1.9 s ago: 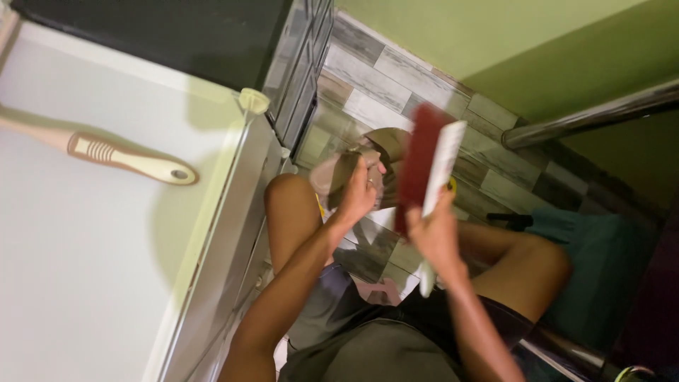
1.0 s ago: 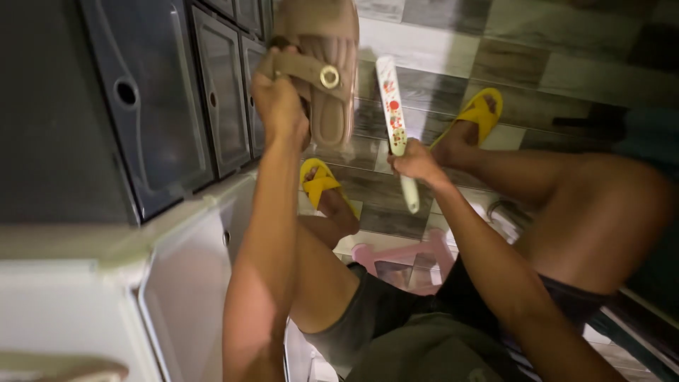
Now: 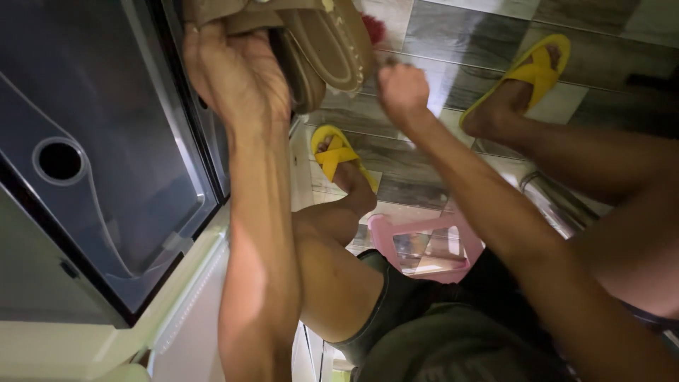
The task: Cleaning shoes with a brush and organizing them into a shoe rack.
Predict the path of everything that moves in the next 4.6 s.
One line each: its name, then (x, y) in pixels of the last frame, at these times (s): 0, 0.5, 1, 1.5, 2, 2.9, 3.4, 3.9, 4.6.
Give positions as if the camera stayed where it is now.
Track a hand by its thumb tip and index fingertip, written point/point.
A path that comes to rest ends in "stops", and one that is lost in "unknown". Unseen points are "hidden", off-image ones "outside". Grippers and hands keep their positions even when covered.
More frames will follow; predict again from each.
red-bristled brush with white patterned handle: (373, 37) (336, 90) (439, 30) (454, 20) stops
brown sandal with gold buckle: (327, 37) (341, 39) (355, 40) (397, 13) (403, 35) (344, 37) (328, 49) (323, 38) hidden
brown sandal with gold buckle: (297, 72) (302, 67) (307, 60) (326, 3) (345, 47) (332, 78) (332, 78) (332, 78) (329, 87)
right hand: (389, 84)/(390, 85) (355, 108)/(357, 95) (436, 83)/(456, 54) (362, 92)/(373, 55) (378, 88)/(389, 87) (363, 101)/(393, 39) (363, 87)/(357, 45) (343, 55)/(353, 29) (365, 105)/(375, 95)

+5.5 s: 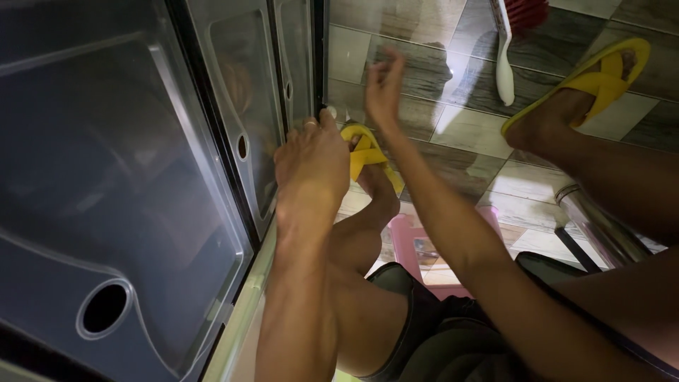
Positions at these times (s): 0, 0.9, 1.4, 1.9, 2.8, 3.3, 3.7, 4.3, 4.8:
red-bristled brush with white patterned handle: (511, 25) (511, 25) (441, 45) (316, 118) (150, 262) outside outside outside hidden
left hand: (351, 142)/(324, 119) (321, 158)/(319, 115) (303, 146)/(284, 99) (234, 224)/(227, 191) outside outside outside outside outside
right hand: (369, 68)/(377, 48) (433, 45)/(450, 27) (405, 95)/(428, 83) (330, 161)/(337, 147) (271, 190)/(299, 185) outside outside outside outside

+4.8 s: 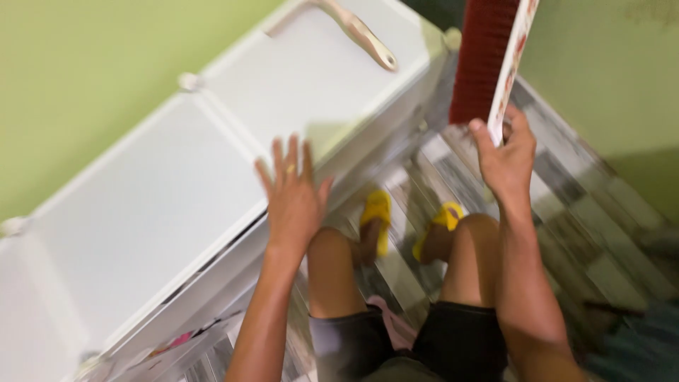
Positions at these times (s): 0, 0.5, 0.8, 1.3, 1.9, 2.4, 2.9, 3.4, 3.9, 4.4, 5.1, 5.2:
red-bristled brush with white patterned handle: (499, 64) (403, 41) (356, 53) (206, 179) (271, 138) (407, 108) (495, 61) (547, 110) (481, 202) (565, 168) (393, 198) (379, 198)
beige squeegee: (347, 21) (358, 49) (330, 74) (207, 186) (136, 254) stops
translucent white cabinet door: (371, 154) (371, 154) (371, 154) (371, 154) (371, 154) (371, 154) (371, 154) (371, 154) (390, 188) (415, 225) (374, 333) (368, 327)
left hand: (332, 180)/(304, 144) (314, 202)/(283, 177) (325, 203)/(284, 180) (260, 237)/(238, 207) (308, 214)/(269, 188) (332, 218)/(286, 184) (325, 220)/(297, 183) (317, 210)/(318, 184) (362, 222)/(355, 188) (376, 207)/(362, 204) (338, 246)/(330, 249) (331, 253)/(328, 246)
right hand: (478, 123)/(491, 112) (406, 98)/(423, 86) (392, 112)/(404, 106) (277, 221)/(278, 205) (321, 190)/(332, 150) (436, 158)/(448, 138) (480, 104)/(505, 95) (524, 154)/(541, 148) (458, 250)/(469, 242) (525, 241)/(547, 226) (419, 261)/(428, 234) (402, 259)/(412, 232)

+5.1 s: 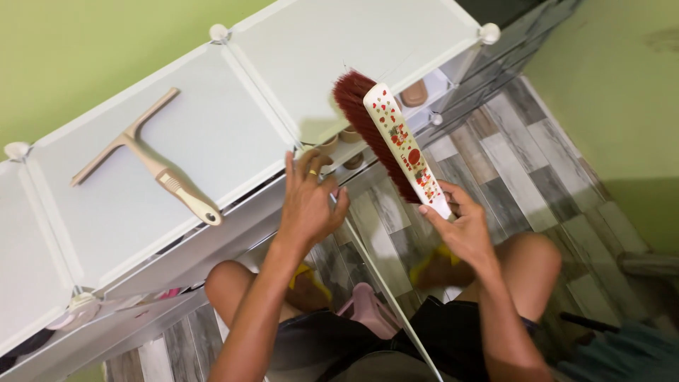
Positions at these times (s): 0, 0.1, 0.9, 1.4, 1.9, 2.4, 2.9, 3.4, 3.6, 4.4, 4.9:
red-bristled brush with white patterned handle: (399, 146) (385, 146) (446, 126) (382, 179) (462, 112) (489, 109) (478, 121) (427, 135) (415, 151) (399, 150) (457, 104)
translucent white cabinet door: (377, 271) (371, 266) (328, 223) (280, 218) (291, 220) (266, 221) stops
translucent white cabinet door: (378, 178) (378, 178) (378, 178) (378, 178) (378, 178) (393, 146) (396, 194) (336, 244) (316, 237) (314, 218) (314, 218)
pair of beige slides: (337, 138) (337, 138) (337, 138) (337, 138) (337, 138) (337, 138) (337, 138) (337, 138) (337, 138) (337, 138) (342, 95)
left hand: (343, 190)/(335, 193) (335, 197)/(334, 190) (332, 218)/(330, 161) (233, 260)/(237, 222) (292, 246)/(299, 217) (368, 178)/(371, 150) (377, 193)/(373, 176) (344, 252)/(334, 234) (303, 283)/(305, 263) (350, 240)/(337, 227) (346, 98)/(321, 82)
right hand: (423, 208)/(433, 183) (406, 206)/(417, 181) (413, 186)/(418, 182) (398, 234)/(407, 213) (444, 176)/(454, 166) (476, 169)/(493, 155) (469, 168)/(488, 151) (442, 187)/(456, 167) (431, 200)/(443, 179) (406, 201)/(423, 181) (436, 159)/(449, 151)

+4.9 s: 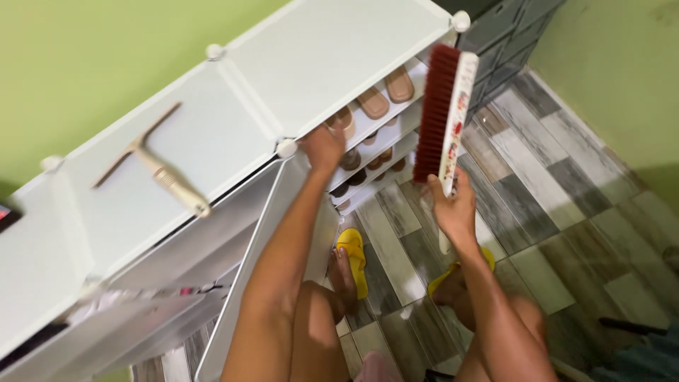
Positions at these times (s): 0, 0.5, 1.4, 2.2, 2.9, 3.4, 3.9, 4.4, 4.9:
red-bristled brush with white patterned handle: (448, 122) (460, 119) (485, 178) (376, 171) (365, 187) (364, 201) (357, 206) (364, 207) (359, 212)
pair of beige slides: (334, 125) (336, 129) (423, 270) (422, 280) stops
pair of dusty pink slides: (385, 93) (385, 93) (385, 93) (385, 93) (409, 134) (463, 224) (469, 242) stops
pair of beige strappy sandals: (348, 159) (348, 159) (348, 159) hidden hidden hidden hidden (421, 205) (470, 218)
left hand: (343, 126)/(320, 114) (332, 116)/(319, 107) (430, 276)/(426, 269) (389, 172)/(369, 159) (374, 173)/(363, 169) (376, 199)/(363, 196) (372, 205)/(357, 206) (377, 210)/(363, 210) (372, 212)/(356, 208)
right hand: (432, 177)/(446, 167) (438, 176)/(450, 167) (477, 231)/(495, 220) (416, 136)/(421, 129) (409, 127)/(405, 118) (468, 230)/(469, 221) (340, 195)/(341, 189) (436, 208)/(454, 215) (480, 235)/(482, 223)

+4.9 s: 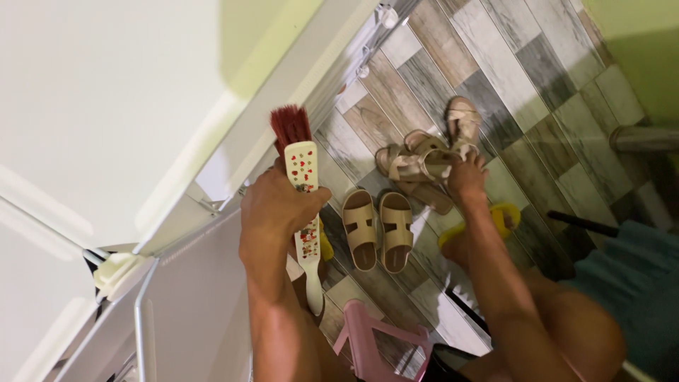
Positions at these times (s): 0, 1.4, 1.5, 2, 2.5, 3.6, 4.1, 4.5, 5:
red-bristled brush with white patterned handle: (302, 191) (317, 164) (319, 165) (321, 161) (331, 163) (343, 173) (352, 172) (340, 170) (348, 170)
pair of beige strappy sandals: (437, 146) (461, 144) stops
pair of black-strapped flip-flops: hidden (358, 88) (392, 102) (523, 125) stops
pair of dark brown loafers: hidden hidden hidden hidden (366, 113) (487, 119) stops
pair of tan sandals with cream straps: hidden hidden hidden hidden hidden hidden (389, 93) (434, 171) (465, 157)
left hand: (322, 193)/(296, 180) (334, 178)/(307, 143) (336, 181)/(308, 144) (345, 176)/(312, 156) (354, 183)/(318, 162) (355, 188)/(326, 149) (365, 191)/(339, 151) (360, 192)/(330, 161) (365, 185)/(331, 152)
right hand: (447, 168)/(450, 152) (344, 146)/(356, 101) (379, 165)/(395, 126) (425, 163)/(439, 149) (300, 143)/(298, 121) (305, 79)/(323, 47) (354, 141)/(378, 110) (402, 194)/(408, 181) (318, 99)/(335, 74)

